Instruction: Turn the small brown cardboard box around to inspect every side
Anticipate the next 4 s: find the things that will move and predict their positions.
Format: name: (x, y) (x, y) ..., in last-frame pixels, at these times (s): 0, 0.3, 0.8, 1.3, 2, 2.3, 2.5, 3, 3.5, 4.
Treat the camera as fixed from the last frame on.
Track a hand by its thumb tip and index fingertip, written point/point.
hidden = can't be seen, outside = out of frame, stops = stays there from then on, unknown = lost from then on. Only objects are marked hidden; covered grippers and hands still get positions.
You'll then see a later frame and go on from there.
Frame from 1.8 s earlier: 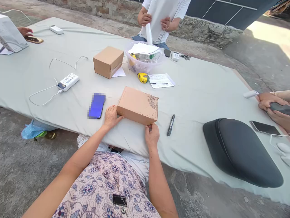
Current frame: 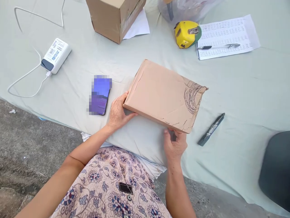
small brown cardboard box with black scribbles: (165, 96) (169, 95) (180, 105) (180, 90) (184, 79) (185, 77) stops
left hand: (137, 113)/(128, 95) (140, 115)/(129, 96) (139, 115)/(134, 98) (147, 103)/(138, 77) (138, 98)/(137, 86) (139, 98)/(138, 85) (139, 99)/(138, 84) (140, 100)/(139, 84) stops
right hand: (165, 131)/(168, 129) (168, 132)/(173, 130) (206, 143)/(203, 135) (193, 122)/(193, 108) (176, 114)/(182, 108) (179, 114)/(185, 109) (179, 114)/(185, 109) (181, 115)/(188, 110) stops

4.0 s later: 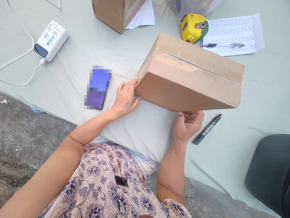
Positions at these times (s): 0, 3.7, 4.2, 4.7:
small brown cardboard box with black scribbles: (189, 73) (175, 90) (170, 102) (161, 98)
left hand: (139, 97)/(140, 81) (129, 75)/(133, 77) (127, 74)/(132, 78) (127, 79)/(134, 76)
right hand: (179, 112)/(188, 108) (207, 116)/(198, 103) unknown

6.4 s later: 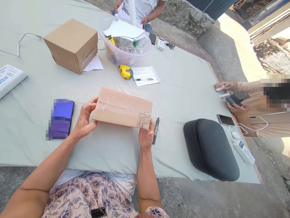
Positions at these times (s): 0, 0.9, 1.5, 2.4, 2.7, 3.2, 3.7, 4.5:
small brown cardboard box with black scribbles: (123, 109) (123, 110) (120, 109) (122, 111) (124, 110) (120, 114) (120, 118) (121, 111)
left hand: (102, 123)/(96, 106) (94, 123)/(94, 100) (95, 117)/(94, 99) (95, 118)/(92, 105) (95, 118)/(95, 105) (85, 103)/(90, 103) (89, 107)/(93, 105) (102, 125)/(98, 104)
right hand: (151, 131)/(146, 116) (146, 130)/(146, 115) (141, 127)/(141, 116) (143, 128)/(144, 118) (152, 130)/(145, 116) (151, 123)/(142, 117) (147, 124)/(140, 116) (143, 130)/(142, 118)

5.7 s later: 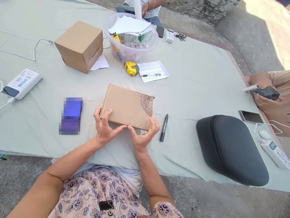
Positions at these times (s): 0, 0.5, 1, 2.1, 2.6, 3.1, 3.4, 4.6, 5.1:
small brown cardboard box with black scribbles: (127, 108) (124, 106) (125, 110) (127, 102) (124, 101) (123, 102) (131, 101) (127, 98) (127, 98)
left hand: (127, 126)/(111, 111) (104, 115)/(100, 104) (101, 115)/(98, 102) (120, 128)/(115, 105) (113, 120)/(110, 104) (99, 113)/(104, 101) (110, 112)/(112, 108) (123, 129)/(105, 103) (125, 131)/(100, 102)
right hand: (128, 125)/(148, 118) (149, 125)/(152, 118) (145, 129)/(162, 109) (142, 123)/(143, 120) (137, 126)/(139, 118) (137, 131)/(142, 114) (126, 135)/(138, 113) (124, 129)/(128, 118) (123, 129)/(130, 114)

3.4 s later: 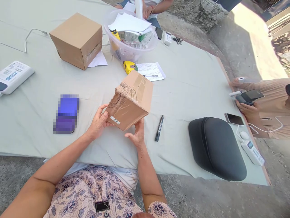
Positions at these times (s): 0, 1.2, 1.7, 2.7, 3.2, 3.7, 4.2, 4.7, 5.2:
small brown cardboard box with black scribbles: (129, 101) (125, 97) (126, 97) (143, 108) (136, 100) (133, 101) (131, 101) (126, 99) (129, 102)
left hand: (109, 112)/(110, 107) (121, 128)/(102, 102) (122, 131)/(98, 101) (118, 132)/(113, 103) (108, 113)/(108, 98) (117, 117)/(102, 99) (122, 121)/(96, 100) (116, 118)/(92, 96) (109, 114)/(99, 102)
right hand: (123, 135)/(136, 113) (121, 128)/(125, 118) (120, 128)/(128, 114) (162, 119)/(158, 114) (144, 119)/(150, 111) (130, 120)/(150, 112) (122, 120)/(149, 112) (131, 120)/(140, 113) (143, 121)/(143, 120)

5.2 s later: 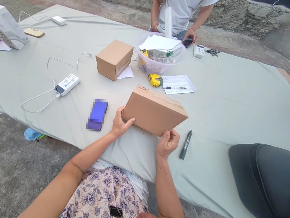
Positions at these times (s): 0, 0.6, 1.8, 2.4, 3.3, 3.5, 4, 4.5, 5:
small brown cardboard box with black scribbles: (154, 110) (153, 112) (152, 118) (155, 118) (153, 107) (157, 107) (163, 110) (150, 106) (144, 104)
left hand: (133, 119)/(125, 107) (133, 118)/(126, 107) (136, 127)/(124, 112) (143, 131)/(124, 111) (127, 116)/(126, 111) (131, 118)/(129, 109) (131, 117)/(131, 116) (128, 114)/(122, 102) (134, 120)/(131, 104)
right hand: (168, 131)/(166, 131) (167, 131)/(165, 132) (157, 140)/(175, 139) (158, 137)/(176, 140) (160, 129)/(160, 128) (171, 132)/(172, 129) (180, 136)/(180, 134) (156, 131)/(156, 134) (144, 139)/(142, 133)

